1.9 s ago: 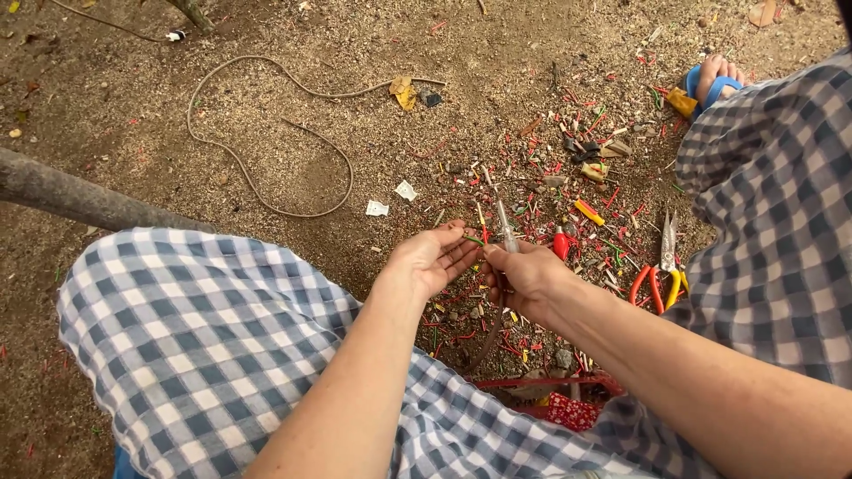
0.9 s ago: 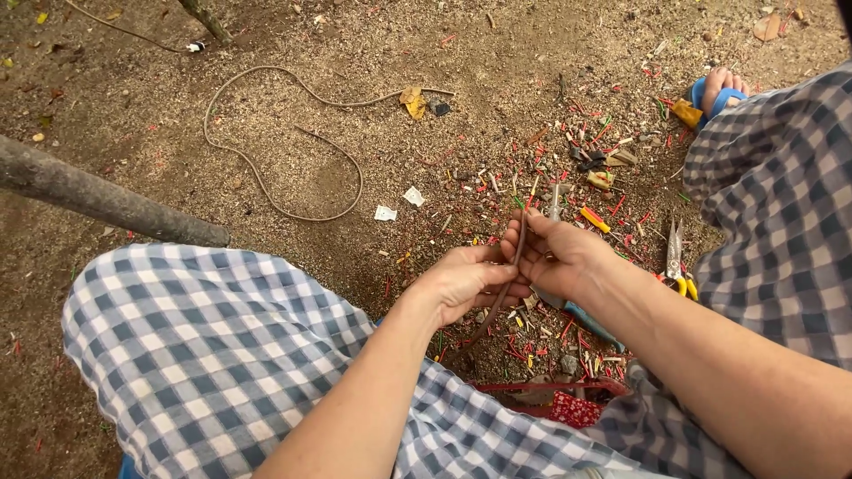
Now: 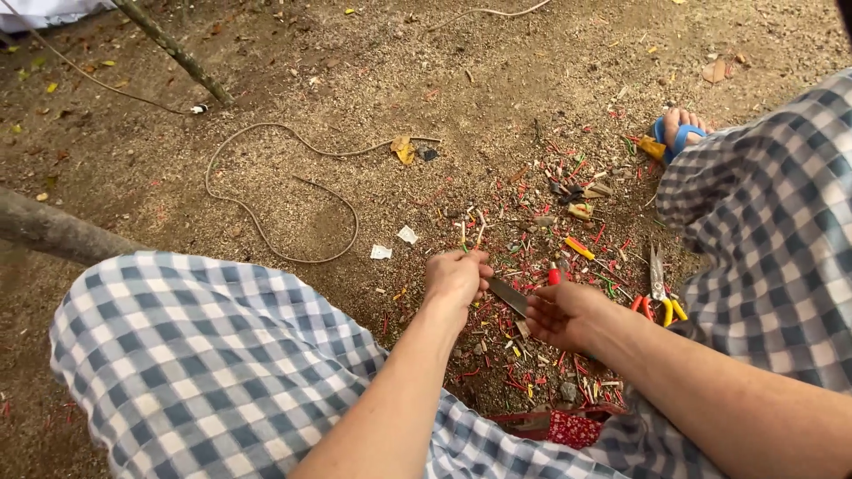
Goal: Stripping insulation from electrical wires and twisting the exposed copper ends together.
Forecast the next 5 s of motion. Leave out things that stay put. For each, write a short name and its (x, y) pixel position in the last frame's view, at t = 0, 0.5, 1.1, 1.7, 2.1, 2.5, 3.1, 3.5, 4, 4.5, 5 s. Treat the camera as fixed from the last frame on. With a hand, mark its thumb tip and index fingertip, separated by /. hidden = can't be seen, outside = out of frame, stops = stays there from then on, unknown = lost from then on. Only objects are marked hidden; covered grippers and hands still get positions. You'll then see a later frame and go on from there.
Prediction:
brown cable with stripped coloured wires: (471, 259) (480, 248) (531, 235) (548, 204) (521, 215) (507, 222) (499, 322) (500, 332) (496, 336) stops
left hand: (473, 257)/(484, 260) (481, 253)/(490, 255) (522, 245)/(508, 247) (518, 252)/(515, 270) (484, 245)/(504, 277) (467, 252)/(491, 278) (457, 252)/(458, 261) (463, 258)/(457, 266) (456, 262)/(452, 266) (455, 265)/(452, 269) (461, 261)/(454, 264)
right hand: (544, 287)/(537, 291) (509, 268)/(501, 270) (549, 213)/(539, 203) (618, 129)/(601, 132) (575, 149)/(563, 144) (557, 164)/(550, 154) (498, 267)/(486, 272) (492, 274)/(484, 280) (485, 279)/(480, 283) (481, 279)/(477, 276) (480, 272)/(475, 273)

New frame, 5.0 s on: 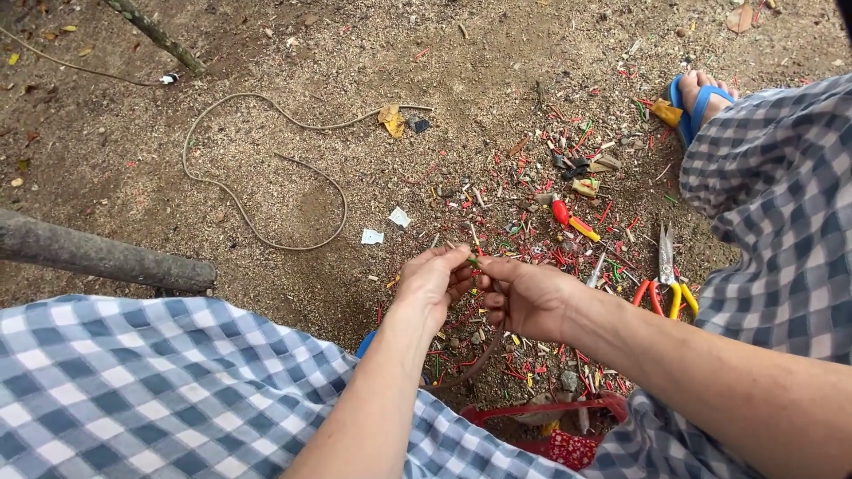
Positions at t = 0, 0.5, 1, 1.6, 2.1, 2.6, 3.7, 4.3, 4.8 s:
brown cable with stripped coloured wires: (499, 331) (499, 331) (499, 334) (504, 313) (495, 295) (482, 278) (484, 299) (476, 284) (479, 287)
small white plastic plug insert: (399, 217) (399, 217) (399, 217) (399, 217) (399, 217) (396, 160) (380, 133) (379, 200) (428, 244)
left hand: (463, 246)/(456, 249) (461, 250)/(455, 250) (460, 251)/(454, 250) (409, 237)/(410, 241) (372, 218)/(368, 222) (388, 219)/(380, 208) (400, 198)/(398, 191) (401, 189)/(406, 199) (430, 206)/(424, 197)
right hand: (484, 261)/(480, 262) (485, 263)/(480, 263) (483, 265)/(481, 265) (515, 228)/(512, 238) (500, 216)/(503, 224) (483, 213)/(482, 219) (478, 231)/(481, 234) (475, 210)/(474, 218) (466, 215)/(465, 214)

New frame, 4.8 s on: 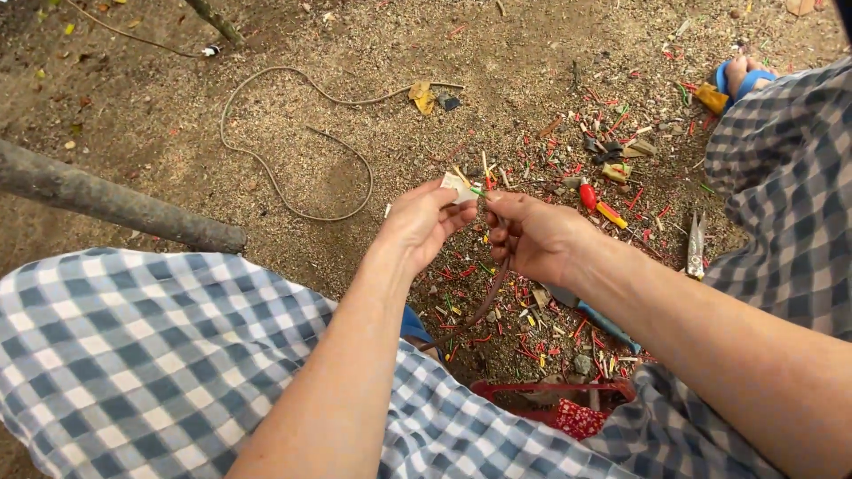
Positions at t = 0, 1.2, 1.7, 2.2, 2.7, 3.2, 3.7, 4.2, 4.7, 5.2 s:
brown cable with stripped coloured wires: (502, 273) (512, 276) (502, 273) (484, 259) (478, 266) (473, 273) (474, 272) (482, 245) (482, 243) (469, 227)
small white plastic plug insert: (458, 188) (484, 190) (481, 190) (482, 207) (485, 226) (485, 233) (485, 232) (484, 229) (487, 227) (473, 208)
left hand: (455, 186)/(449, 178) (478, 193)/(470, 177) (473, 185)/(469, 177) (477, 195)/(476, 181) (486, 208)/(479, 201) (487, 217)/(484, 220) (485, 216)/(483, 220) (481, 210)/(481, 216) (490, 209)/(486, 213) (470, 193)/(466, 193)
right hand: (493, 196)/(491, 195) (494, 204)/(498, 206) (491, 203)/(502, 198) (496, 183)/(498, 183) (504, 201)/(503, 204) (506, 213)/(505, 215) (503, 214)/(503, 216) (501, 205)/(504, 212) (502, 203)/(508, 209) (484, 198)/(488, 205)

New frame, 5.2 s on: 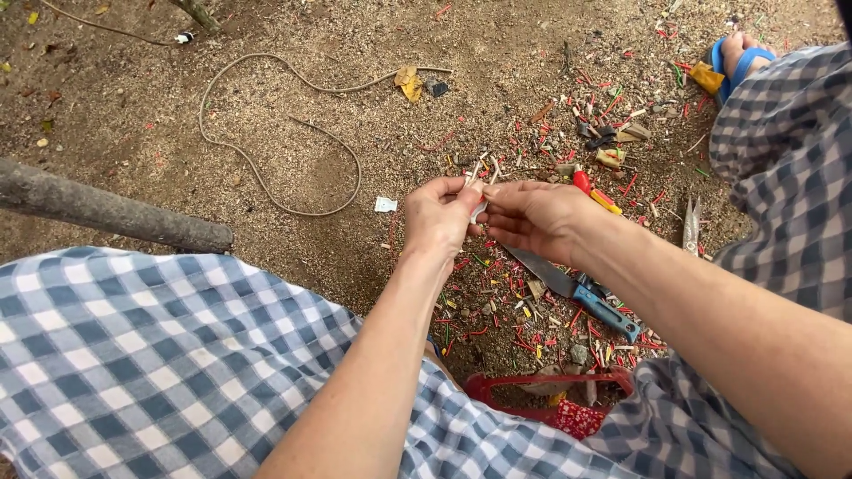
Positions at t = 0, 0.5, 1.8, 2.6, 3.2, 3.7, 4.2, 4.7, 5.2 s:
brown cable with stripped coloured wires: (471, 220) (462, 248) (472, 266) (482, 258) (491, 270) (491, 273) (493, 271) (498, 272) (501, 270)
small white plastic plug insert: (477, 202) (469, 199) (468, 228) (466, 202) (471, 206) (469, 211) (468, 203) (482, 200) (485, 205)
left hand: (471, 184)/(467, 184) (475, 186)/(467, 166) (469, 202)/(466, 193) (461, 170)/(463, 168) (467, 175)/(467, 174) (466, 175)/(466, 172) (464, 171)/(466, 170) (471, 194)/(470, 182) (475, 193)/(472, 188)
right hand: (486, 189)/(490, 196) (487, 181)/(486, 183) (475, 216)/(477, 213) (467, 182)/(473, 193) (474, 189)/(480, 195) (465, 191)/(473, 197) (473, 185)/(476, 196) (486, 178)/(488, 190) (491, 182)/(494, 193)

